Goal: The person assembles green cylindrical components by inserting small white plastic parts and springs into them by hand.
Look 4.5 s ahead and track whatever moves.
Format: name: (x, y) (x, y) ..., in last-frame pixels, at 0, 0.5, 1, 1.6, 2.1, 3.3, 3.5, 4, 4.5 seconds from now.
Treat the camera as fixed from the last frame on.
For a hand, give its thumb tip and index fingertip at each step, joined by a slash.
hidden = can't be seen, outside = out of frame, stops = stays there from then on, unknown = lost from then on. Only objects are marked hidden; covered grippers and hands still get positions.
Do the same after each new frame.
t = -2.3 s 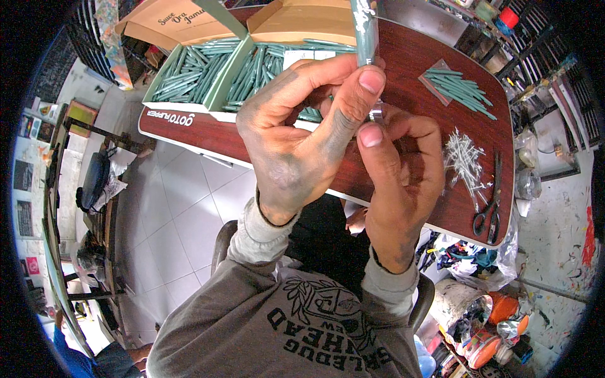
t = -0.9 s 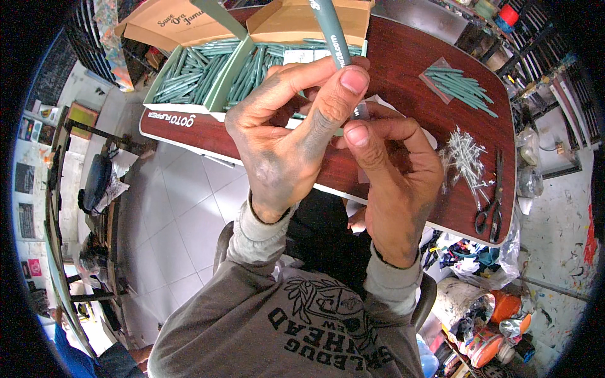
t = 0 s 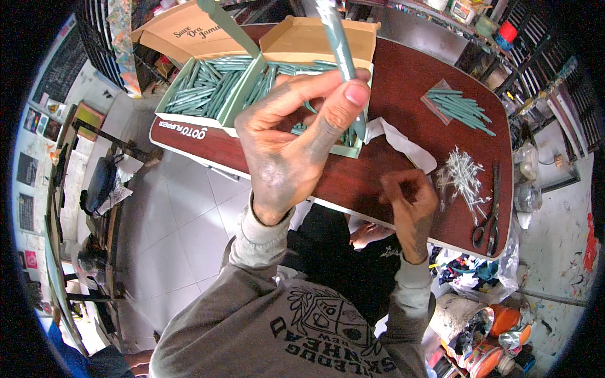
green pen: (344, 61) (439, 144) (456, 205) (485, 226) (492, 230) (475, 220) (480, 222) (473, 210) (451, 212)
clear logo transfer strip: (338, 43) (444, 136) (456, 206) (490, 222) (498, 224) (476, 219) (487, 218) (487, 203) (461, 207)
left hand: (359, 98)/(350, 78) (423, 179)/(423, 170) (426, 240)/(436, 218) (445, 257)/(452, 240) (446, 260)/(446, 251) (436, 252)/(440, 241) (434, 245)/(443, 235) (419, 235)/(438, 223) (407, 245)/(415, 232)
right hand: (389, 178)/(394, 179) (475, 154)/(447, 142) (492, 168)/(467, 178) (537, 199)/(511, 189) (528, 232)/(522, 198) (489, 223)/(498, 200) (481, 232)/(487, 214) (459, 220)/(465, 203) (505, 225)/(506, 206)

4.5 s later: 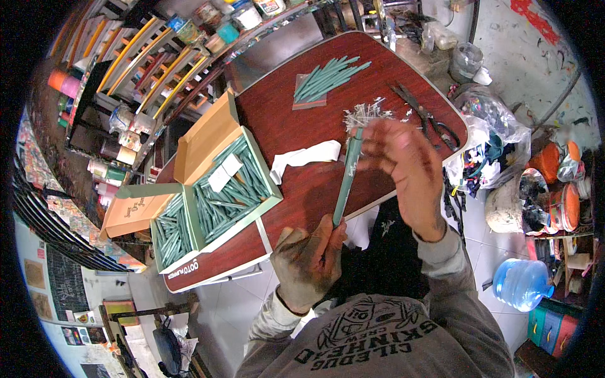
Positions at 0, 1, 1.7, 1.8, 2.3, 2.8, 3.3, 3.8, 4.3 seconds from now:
green pen: (348, 178) (345, 187) (334, 185) (333, 187) (301, 238) (281, 236) (263, 247) (252, 248) (251, 247)
clear logo transfer strip: (352, 165) (348, 173) (337, 176) (335, 178) hidden hidden hidden hidden hidden
left hand: (338, 232)/(331, 221) (339, 240)/(332, 229) (329, 227)/(319, 215) (333, 233)/(319, 217) (310, 250)/(304, 232) (298, 251)/(295, 233) (281, 254)/(273, 243) (269, 251)/(285, 251) (269, 251)/(284, 249)
right hand: (388, 140)/(380, 122) (349, 172)/(349, 143) (341, 173)/(346, 154) (338, 171)/(340, 154) (308, 235)/(302, 221) (286, 234)/(284, 224) (271, 246)/(268, 236) (260, 248)/(255, 238) (260, 249)/(255, 236)

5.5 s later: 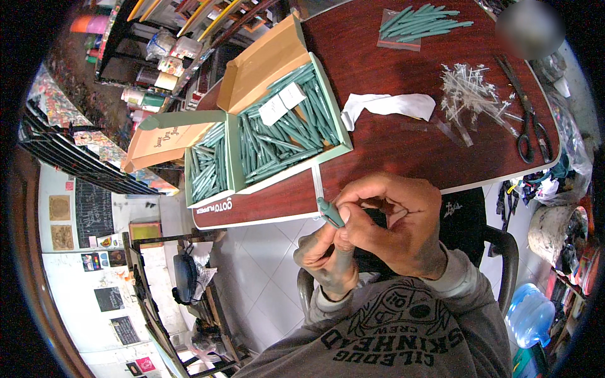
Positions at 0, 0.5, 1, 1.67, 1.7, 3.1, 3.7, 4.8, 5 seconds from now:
green pen: (334, 215) (323, 215) (341, 217) (325, 228) (326, 227) (277, 205) (262, 187) hidden hidden
clear logo transfer strip: hidden hidden hidden (329, 216) (329, 215) (300, 241) (302, 243) hidden hidden
left hand: (347, 230)/(342, 214) (336, 226)/(330, 206) (346, 222)/(335, 205) (312, 228)/(346, 232) (311, 228)/(346, 232) (251, 189)/(274, 173) (237, 166)/(243, 150) (240, 138)/(236, 123) (269, 119)/(264, 99)
right hand: (346, 216)/(344, 207) (338, 225)/(334, 211) (343, 218)/(351, 205) (347, 216)/(340, 201) (348, 217)/(342, 203) (321, 247)/(305, 236) (324, 269)/(320, 262) (582, 253)/(585, 252) (579, 249)/(584, 248)

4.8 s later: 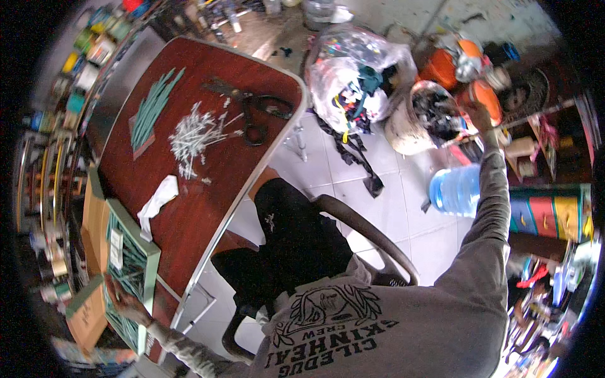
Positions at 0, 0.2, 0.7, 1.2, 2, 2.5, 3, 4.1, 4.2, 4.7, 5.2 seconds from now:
white cloth: (158, 201) (158, 201) (158, 202) (155, 208) (141, 202) (135, 221) hidden (144, 233) (144, 233) (148, 223) (160, 175)
clear backing strip: (191, 190) (191, 190) (191, 190) (182, 200) hidden hidden hidden hidden hidden hidden hidden
left hand: (115, 285)/(107, 276) (111, 267)/(100, 257) (169, 200)/(164, 187) (165, 201)/(161, 194) (134, 201)/(136, 191) (102, 217)/(107, 211) (306, 116)/(259, 72) (180, 201)/(178, 179) (178, 193)/(174, 171) (154, 236)/(152, 226) (139, 206)/(137, 192)
right hand: (453, 113)/(456, 108) (450, 112)/(456, 105) (312, 70)/(305, 46) (218, 187)/(197, 191) (464, 104)/(466, 98) (455, 86)/(466, 81) (301, 81)/(245, 51) (212, 182)/(207, 169) (212, 177)/(209, 167) (171, 227)/(163, 209) (179, 183)/(177, 180)

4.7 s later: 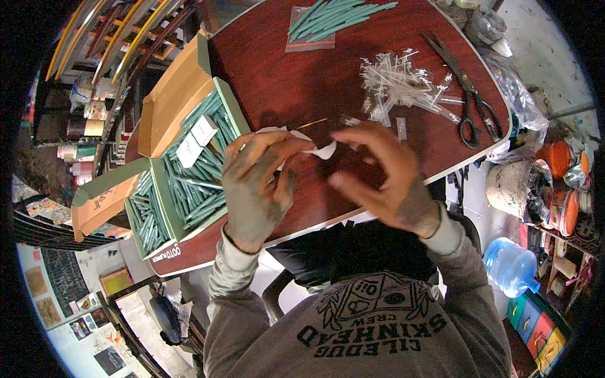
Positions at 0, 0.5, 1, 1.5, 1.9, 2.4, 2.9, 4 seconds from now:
white cloth: (298, 142) (396, 104) (506, 121) (423, 110) (444, 114) (456, 130) (432, 188) (419, 169)
clear logo transfer strip: (354, 122) (354, 122) (372, 144) (377, 155) (387, 151) (402, 146) (390, 166) hidden
left hand: (296, 162)/(308, 151) (321, 117)/(322, 96) (367, 165)/(371, 147) (371, 160)/(368, 151) (366, 168)/(377, 146) (385, 162)/(384, 148) (388, 146)/(392, 131) (396, 134)/(393, 133)
right hand: (344, 171)/(346, 141) (429, 139)/(418, 130) (528, 110)/(520, 98) (427, 117)/(426, 99) (452, 108)/(457, 91) (469, 114)/(474, 82) (457, 191)/(459, 159) (436, 154)/(440, 131)

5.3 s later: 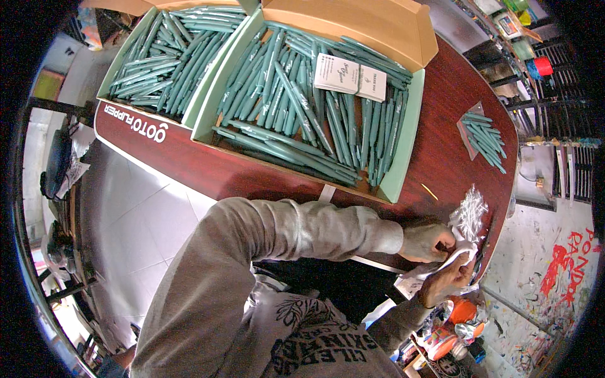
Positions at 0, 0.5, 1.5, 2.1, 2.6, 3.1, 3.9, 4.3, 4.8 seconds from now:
white cloth: (437, 267) (441, 265) (448, 234) (455, 236) stops
clear logo transfer strip: hidden hidden (553, 177) (575, 203) (571, 191) (581, 180) (579, 174) (580, 180) (582, 184)
left hand: (446, 263)/(446, 260) (455, 252)/(454, 245) (547, 204)/(541, 201) unknown
right hand: (470, 253)/(463, 248) (462, 258)/(469, 251) (457, 218)/(471, 204) unknown

